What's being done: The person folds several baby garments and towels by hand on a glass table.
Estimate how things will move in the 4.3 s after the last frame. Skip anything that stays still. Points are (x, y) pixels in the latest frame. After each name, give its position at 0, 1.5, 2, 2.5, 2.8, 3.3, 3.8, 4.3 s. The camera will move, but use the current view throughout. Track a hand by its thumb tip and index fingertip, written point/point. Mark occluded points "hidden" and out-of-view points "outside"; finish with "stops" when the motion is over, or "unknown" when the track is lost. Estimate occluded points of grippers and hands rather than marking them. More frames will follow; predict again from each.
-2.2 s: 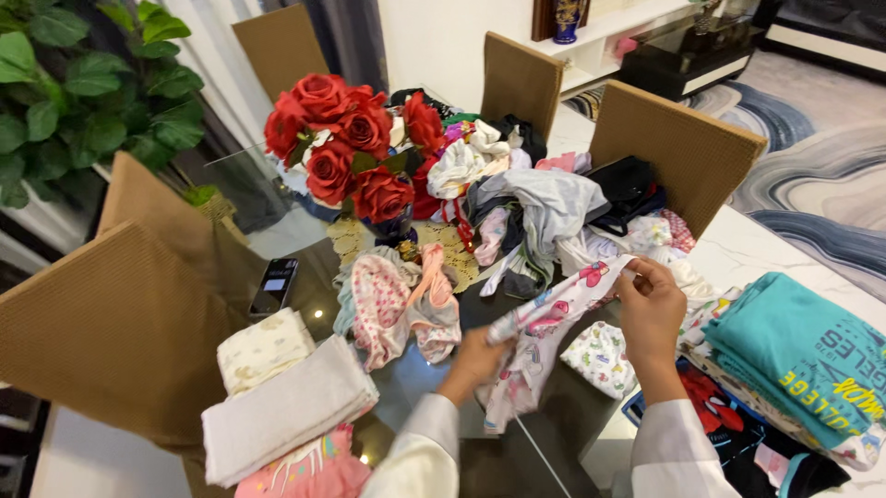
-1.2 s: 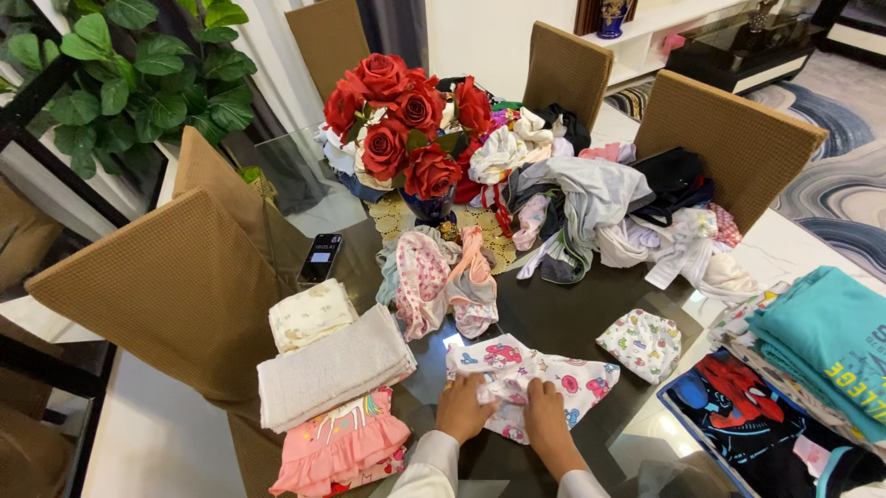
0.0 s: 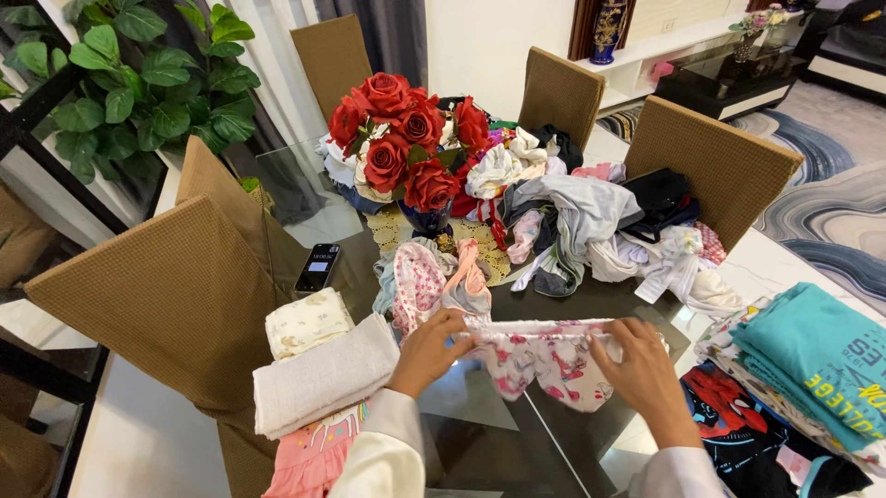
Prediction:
white baby garment with pink and blue cartoon print: (543, 360) (518, 412) (508, 415) (509, 402) (504, 399) (513, 392) (452, 420) (345, 439)
left hand: (475, 339)/(467, 331) (511, 382)/(508, 346) (494, 474)/(513, 454) (488, 406)/(480, 399) (489, 397)/(477, 388) (493, 435)/(490, 398) (424, 395)/(428, 399) (308, 425)/(303, 422)
right hand: (595, 341)/(603, 330) (559, 370)/(565, 349) (557, 463)/(550, 441) (546, 417)/(552, 417) (533, 414)/(541, 388) (507, 412)/(505, 391) (489, 404)/(485, 399) (380, 411)/(391, 403)

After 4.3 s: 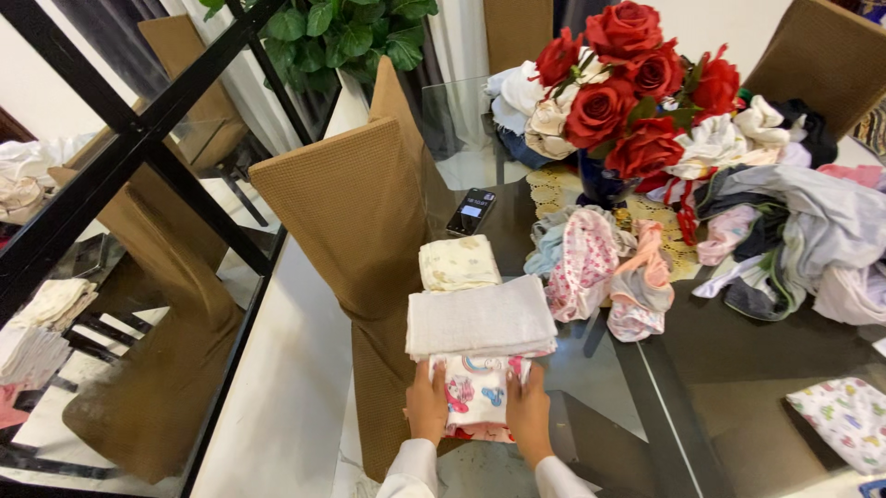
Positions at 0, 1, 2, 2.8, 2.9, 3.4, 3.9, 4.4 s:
white baby garment with pink and blue cartoon print: (478, 390) (476, 386) hidden hidden hidden (432, 393) stops
gray baby romper with green trim: (800, 221) (800, 221) (800, 221) (787, 222) (794, 230) (742, 314) outside (664, 440)
left hand: (441, 364)/(433, 359) (467, 398)/(459, 369) (707, 348)/(700, 313) (702, 322)/(703, 295) (695, 319)/(706, 284) (687, 348)/(710, 328) (731, 379)/(751, 371) (644, 358)/(647, 372)
right hand: (510, 374)/(522, 370) (479, 401)/(485, 370) (730, 354)/(745, 333) (720, 304)/(732, 301) (718, 316)/(729, 306) (746, 472)/(743, 471) outside (669, 457)/(713, 443)

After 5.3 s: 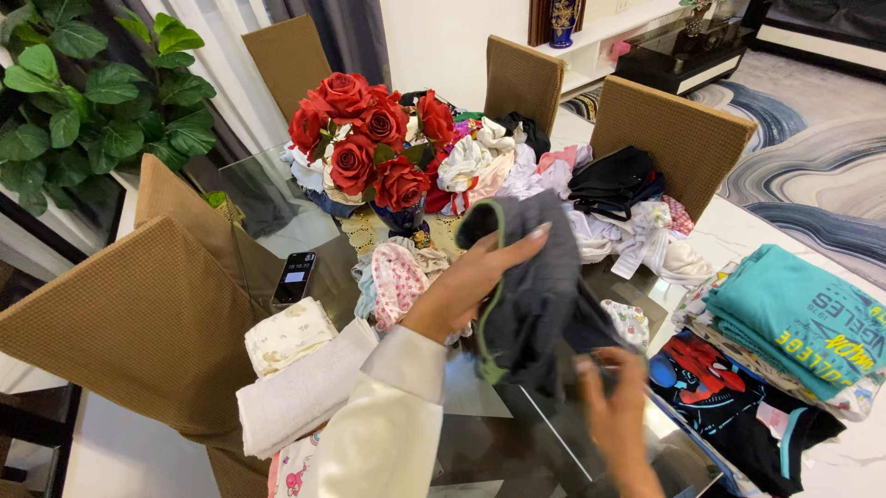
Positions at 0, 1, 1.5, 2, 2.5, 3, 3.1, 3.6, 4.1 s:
gray baby romper with green trim: (537, 297) (508, 375) (496, 384) (480, 390) (479, 408) (477, 409) (473, 404) (461, 406) (467, 429)
left hand: (538, 232)/(550, 232) (416, 351)/(421, 340) (365, 344)/(369, 343) (377, 343)/(388, 345) (395, 395)/(400, 389) (392, 385)/(399, 375) (391, 382)/(397, 372) (345, 378)/(356, 371) (361, 414)/(371, 407)
right hand: (583, 366)/(603, 353) (625, 401)/(629, 391) (687, 404)/(686, 396) (589, 481)/(592, 431) (603, 458)/(620, 451) (620, 406)/(646, 415) (605, 420)/(630, 408) (694, 367)/(702, 354) (593, 373)/(591, 365)

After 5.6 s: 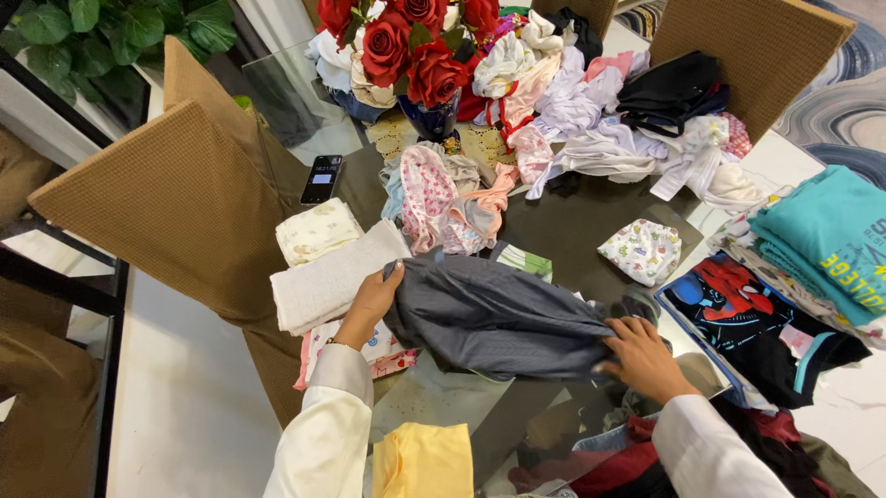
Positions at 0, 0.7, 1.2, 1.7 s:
gray baby romper with green trim: (491, 318) (482, 227) (507, 181) (545, 193)
left hand: (400, 263)/(403, 280) (351, 136)/(361, 131) (330, 57)/(350, 60) (432, 79)/(438, 73)
right hand: (600, 368)/(601, 337) (676, 266)/(690, 258) (769, 198)/(771, 187) (783, 179)/(783, 171)

